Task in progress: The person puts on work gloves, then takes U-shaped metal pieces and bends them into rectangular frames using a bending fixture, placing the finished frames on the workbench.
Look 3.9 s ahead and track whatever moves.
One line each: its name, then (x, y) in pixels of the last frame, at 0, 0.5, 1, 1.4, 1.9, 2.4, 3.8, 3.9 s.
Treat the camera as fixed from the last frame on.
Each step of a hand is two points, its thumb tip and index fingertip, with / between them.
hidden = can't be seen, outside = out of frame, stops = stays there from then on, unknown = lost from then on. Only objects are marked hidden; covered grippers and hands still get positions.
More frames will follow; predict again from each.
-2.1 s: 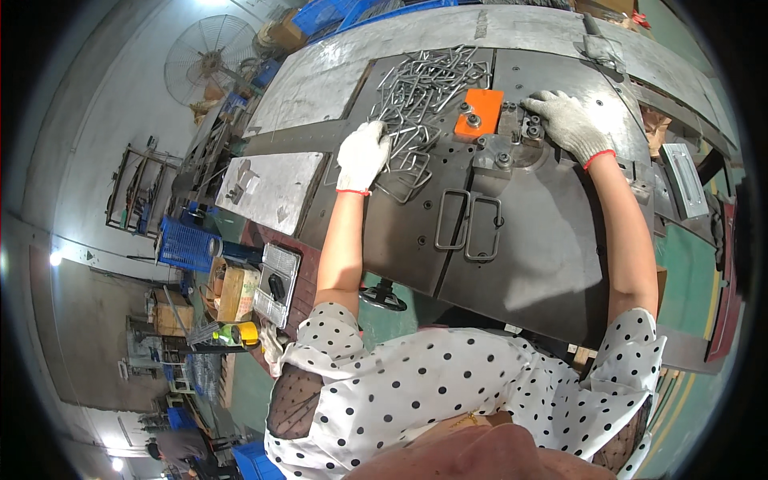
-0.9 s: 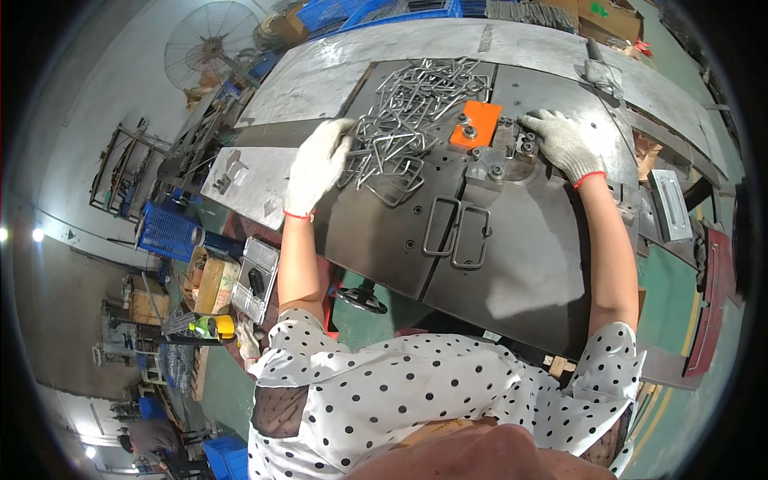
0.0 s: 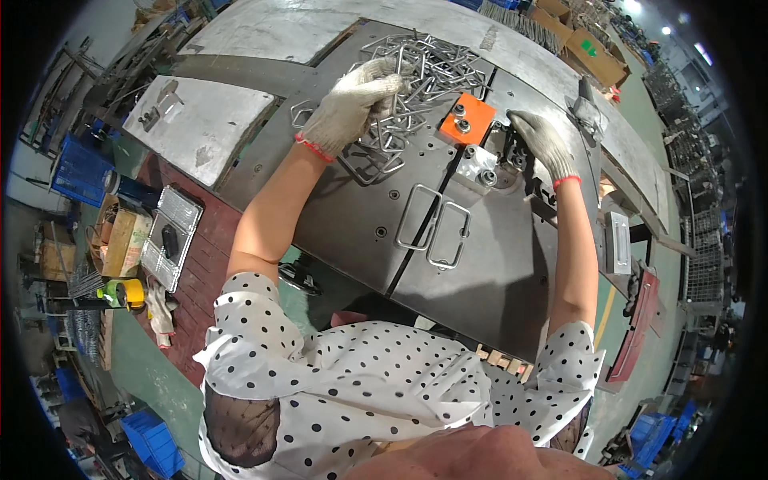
rectangular metal wire frame: (418, 217) (418, 217) (418, 217) (418, 217) (418, 217) (395, 204) stops
rectangular metal wire frame: (449, 234) (449, 234) (449, 234) (449, 234) (449, 234) (426, 223) stops
rectangular metal wire frame: (499, 138) (495, 138) (500, 136) (496, 229) (477, 242) (458, 232) stops
rectangular metal wire frame: (396, 90) (403, 89) (414, 97) (423, 116) (444, 129) (450, 135) (434, 125) (436, 125)
left hand: (395, 79)/(406, 71) (404, 81)/(412, 72) (415, 86)/(426, 79) (424, 103)/(440, 96) (439, 128)/(453, 117) (437, 133)/(457, 123) (428, 112)/(445, 111) (427, 112)/(443, 111)
right hand: (513, 121)/(512, 117) (477, 112)/(506, 125) (484, 110)/(507, 119) (492, 180)/(506, 183) (480, 229)/(489, 196) (459, 250)/(489, 184) (523, 143)/(516, 126) (521, 146)/(514, 130)

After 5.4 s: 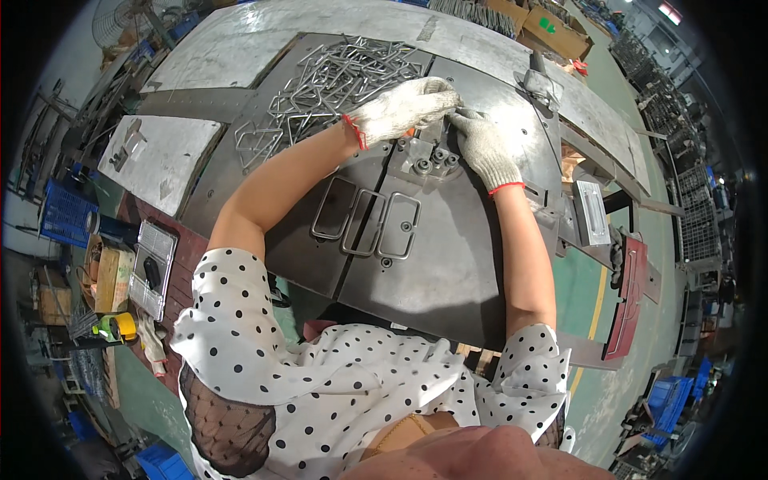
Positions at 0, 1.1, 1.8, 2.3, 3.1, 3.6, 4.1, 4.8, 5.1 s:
rectangular metal wire frame: (440, 126) (439, 124) (439, 131) (440, 131) (440, 132) (440, 129) (431, 132) (425, 126) (432, 200)
rectangular metal wire frame: hidden hidden (324, 159) (305, 145) (316, 99) (368, 120) (366, 129) (363, 130) (369, 133)
left hand: (455, 97)/(458, 107) (458, 97)/(461, 105) (328, 174)/(328, 160) (309, 136)/(320, 115) (314, 71)/(313, 52) (338, 104)/(344, 86) (344, 108)/(347, 86) (348, 110)/(349, 88) (352, 117)/(358, 93)
right hand: (465, 130)/(452, 115) (463, 130)/(450, 115) (469, 127)/(456, 114) (468, 128)/(455, 113) (468, 129)/(456, 114) (463, 111)/(455, 103) (413, 105)/(449, 114) (421, 99)/(441, 104) (439, 147)/(455, 162)

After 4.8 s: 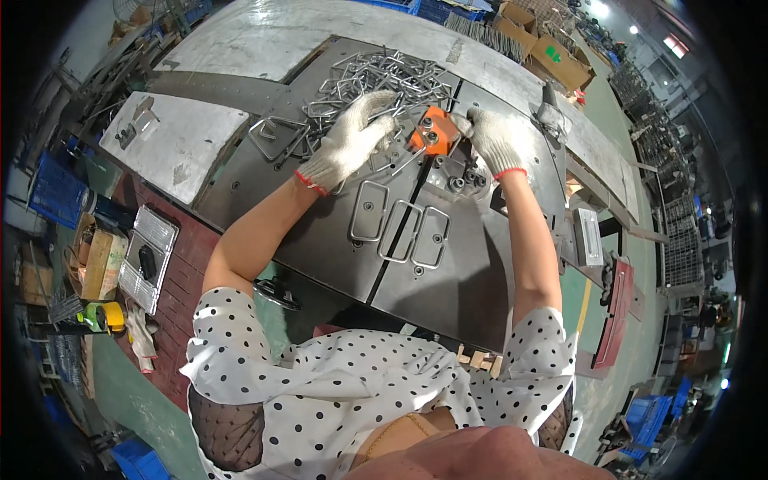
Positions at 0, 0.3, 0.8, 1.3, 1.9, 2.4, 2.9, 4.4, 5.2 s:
rectangular metal wire frame: (463, 146) (483, 217) (465, 240) stops
rectangular metal wire frame: (402, 142) (409, 146) (415, 139) (396, 134) (394, 136) (394, 133) (392, 136) (386, 140) (466, 137)
left hand: (392, 121)/(392, 99) (397, 128)/(402, 106) (415, 147)/(424, 132) (397, 125)/(405, 112) (401, 131)/(408, 118) (399, 129)/(407, 117) (400, 130)/(406, 117) (388, 115)/(399, 115) (496, 121)/(496, 128)
right hand: (451, 118)/(466, 125) (473, 168)/(482, 181) (437, 145)/(434, 120) (475, 192)/(450, 173) (407, 262)/(410, 244) (473, 199)/(463, 188) (513, 169)/(515, 156) (489, 154)/(481, 139) (482, 156)/(474, 142)

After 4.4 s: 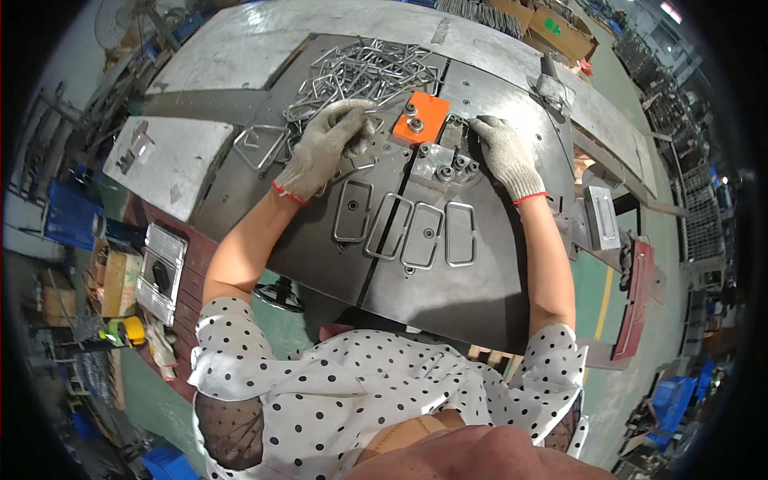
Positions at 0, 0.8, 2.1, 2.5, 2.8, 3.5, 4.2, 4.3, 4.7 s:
rectangular metal wire frame: (364, 138) (458, 124) (458, 130) (456, 130) (457, 131) (459, 130) (454, 142) (452, 137) (451, 135)
left hand: (362, 112)/(375, 111) (480, 101)/(483, 109) (460, 112)/(465, 117) (454, 114)/(459, 117) (458, 121)/(466, 119) (459, 114)/(465, 118) (395, 42)/(400, 39) (350, 83)/(356, 73) (332, 171)/(331, 147)

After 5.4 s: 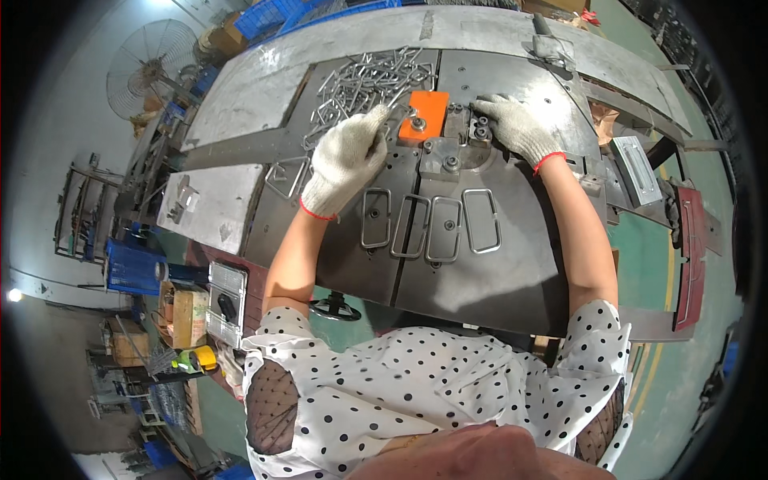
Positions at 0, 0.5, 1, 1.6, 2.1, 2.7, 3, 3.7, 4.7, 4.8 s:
rectangular metal wire frame: (377, 218) (377, 218) (377, 218) (377, 218) (377, 218) (359, 223) stops
rectangular metal wire frame: (410, 227) (410, 227) (410, 227) (410, 227) (410, 227) (388, 225) (382, 225) stops
rectangular metal wire frame: (444, 230) (444, 230) (444, 230) (444, 230) (444, 230) (419, 224) (413, 227) stops
rectangular metal wire frame: (481, 221) (481, 221) (481, 221) (481, 221) (481, 221) (453, 217) (446, 219) stops
rectangular metal wire frame: (462, 124) (467, 120) (467, 118) (473, 114) (522, 218) (486, 224) (478, 226) stops
U-shaped metal wire piece: (396, 124) (374, 124) (386, 121) (388, 127) (396, 128) (404, 139) (418, 143) (395, 134) (420, 98) (456, 112)
left hand: (379, 134)/(383, 110) (382, 138)/(390, 111) (391, 137)/(400, 108) (397, 134)/(406, 105) (399, 144)/(412, 116) (406, 144)/(414, 120) (418, 156)/(426, 124) (398, 125)/(410, 114) (423, 77)/(431, 73) (461, 79)/(470, 83)
right hand: (492, 121)/(477, 108) (455, 92)/(463, 90) (435, 99)/(467, 96) (442, 86)/(467, 85) (504, 192)/(520, 165) (473, 257)/(477, 188) (470, 160)/(471, 109) (468, 96)/(468, 85) (490, 116)/(474, 103) (489, 118)/(475, 106)

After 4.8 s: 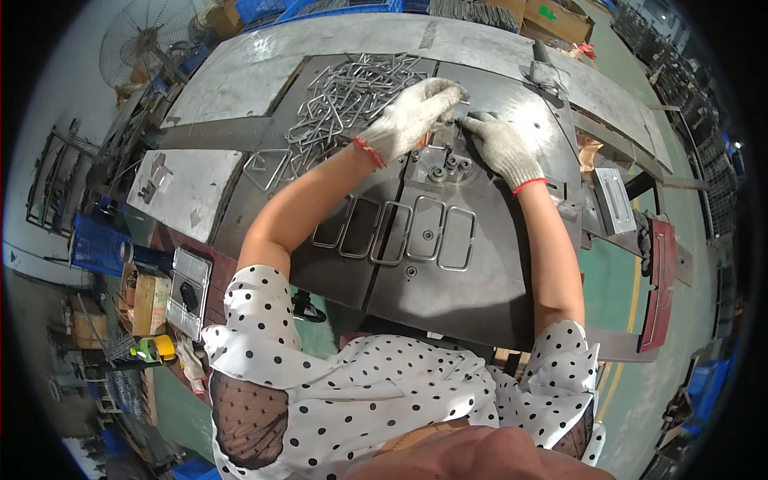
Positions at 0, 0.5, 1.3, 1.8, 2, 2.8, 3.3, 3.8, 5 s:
U-shaped metal wire piece: (268, 168) (268, 168) (268, 168) (268, 168) (268, 168) (267, 169) (267, 169) (282, 153) (342, 123)
left hand: (459, 94)/(466, 99) (447, 104)/(456, 111) (448, 107)/(453, 111) (447, 108)/(453, 112) (449, 109)/(453, 113) (356, 55)/(367, 48) (253, 168)/(252, 157) (278, 160)/(277, 142) (338, 119)/(347, 105)
right hand: (476, 134)/(463, 121) (476, 134)/(463, 122) (478, 134)/(463, 122) (477, 134)/(462, 121) (477, 134)/(462, 121) (479, 131)/(465, 117) (482, 133)/(469, 116) (480, 132)/(467, 117) (427, 115)/(457, 112)

